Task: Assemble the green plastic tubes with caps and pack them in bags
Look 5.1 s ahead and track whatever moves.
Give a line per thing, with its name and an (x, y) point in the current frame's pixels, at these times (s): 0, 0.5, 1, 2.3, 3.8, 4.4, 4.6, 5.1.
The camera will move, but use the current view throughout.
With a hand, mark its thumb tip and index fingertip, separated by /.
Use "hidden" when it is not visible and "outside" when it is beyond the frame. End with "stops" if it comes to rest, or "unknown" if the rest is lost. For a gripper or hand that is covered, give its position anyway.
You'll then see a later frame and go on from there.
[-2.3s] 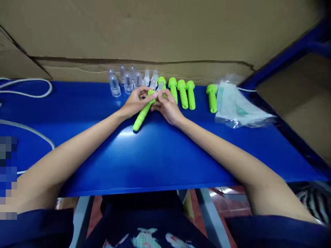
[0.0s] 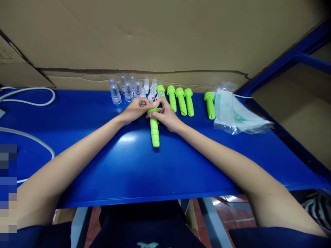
green plastic tube: (154, 127) (155, 124) (155, 124) (155, 125) (154, 120) (156, 119) (157, 118) (162, 118)
left hand: (159, 104)/(149, 108) (157, 104)/(149, 105) (159, 105)/(149, 105) (158, 108)/(151, 106) (152, 103)/(147, 101) stops
right hand: (146, 114)/(157, 105) (145, 112)/(158, 105) (145, 112)/(158, 104) (146, 112)/(158, 104) (152, 105)/(151, 103) (151, 103)/(150, 103) (153, 101)/(152, 103) (152, 102)/(152, 105)

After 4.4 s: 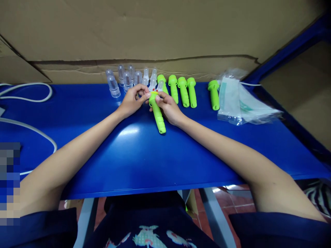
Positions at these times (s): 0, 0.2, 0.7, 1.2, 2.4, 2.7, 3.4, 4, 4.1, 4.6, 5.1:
green plastic tube: (157, 112) (157, 111) (163, 111) (164, 114) (163, 109) (162, 109) (166, 108) (160, 109) (161, 106) (158, 96) (156, 100)
left hand: (154, 95)/(148, 95) (152, 95)/(149, 93) (152, 96)/(149, 95) (153, 98)/(149, 98) (150, 92)/(147, 93) (150, 93)/(148, 94) (152, 96)/(150, 98) (153, 93)/(146, 93) (152, 92)/(145, 94) (149, 87)/(144, 84) (150, 91)/(145, 92)
right hand: (151, 95)/(150, 96) (153, 93)/(153, 95) (153, 94)/(153, 97) (148, 105)/(153, 97) (146, 100)/(156, 92) (148, 100)/(158, 92) (148, 102)/(160, 88) (148, 100)/(158, 92) (149, 100)/(157, 90) (146, 102)/(155, 87) (157, 106)/(149, 93)

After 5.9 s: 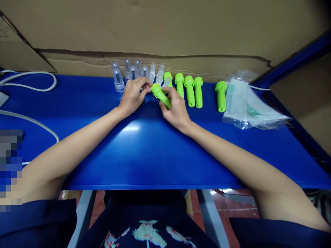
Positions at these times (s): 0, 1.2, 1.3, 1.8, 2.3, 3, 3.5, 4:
green plastic tube: (162, 97) (159, 99) (159, 99) (161, 99) (162, 97) (160, 98) (161, 100) (165, 104)
left hand: (151, 88)/(152, 88) (154, 92)/(147, 92) (153, 92)/(146, 92) (152, 93)/(149, 94) (150, 95)/(151, 96) (157, 92)/(156, 83) (155, 90)/(159, 90) (157, 91)/(154, 91)
right hand: (160, 103)/(159, 90) (157, 107)/(156, 97) (157, 106)/(157, 96) (157, 104)/(158, 99) (157, 103)/(159, 97) (155, 101)/(159, 98) (155, 101)/(160, 99) (160, 102)/(162, 99)

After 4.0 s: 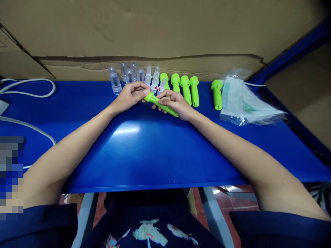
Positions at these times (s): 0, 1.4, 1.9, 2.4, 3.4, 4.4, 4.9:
left hand: (152, 93)/(150, 92) (152, 104)/(148, 96) (154, 103)/(152, 92) (152, 103)/(149, 96) (154, 100)/(156, 90) (149, 95)/(151, 98) (149, 99)/(148, 101)
right hand: (156, 103)/(158, 100) (161, 102)/(159, 102) (161, 100)/(160, 101) (160, 101)/(159, 103) (162, 97)/(160, 101) (150, 106)/(160, 106) (151, 105)/(160, 107)

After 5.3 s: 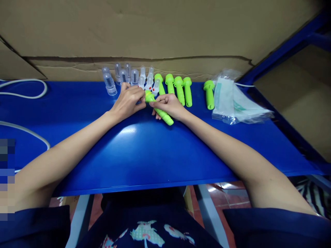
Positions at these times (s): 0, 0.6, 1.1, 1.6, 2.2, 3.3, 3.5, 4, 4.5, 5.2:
green plastic tube: (159, 110) (157, 107) (156, 109) (156, 109) (157, 110) (153, 108) stops
left hand: (143, 101)/(142, 104) (150, 94)/(147, 90) (148, 97)/(145, 92) (148, 97)/(146, 95) (151, 99)/(147, 97) (151, 96)/(147, 89) (150, 97)/(145, 86) (151, 95)/(144, 90) (151, 93)/(144, 91) (151, 94)/(149, 89)
right hand: (145, 104)/(154, 108) (147, 104)/(155, 102) (145, 107)/(154, 106) (145, 106)/(153, 107) (146, 107)/(152, 109) (148, 97)/(145, 106) (143, 104)/(147, 104) (146, 102)/(142, 102) stops

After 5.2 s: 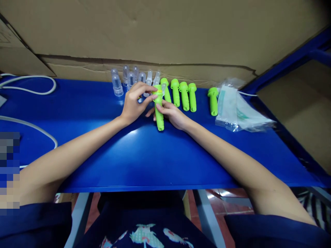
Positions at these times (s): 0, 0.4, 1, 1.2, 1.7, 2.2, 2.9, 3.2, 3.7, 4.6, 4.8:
right hand: (153, 104)/(148, 105) (152, 103)/(149, 106) (152, 105)/(152, 106) (153, 105)/(151, 105) (153, 105)/(153, 106) (154, 105)/(153, 107) (156, 98)/(155, 98) (155, 95)/(150, 103) (150, 104)/(148, 114) stops

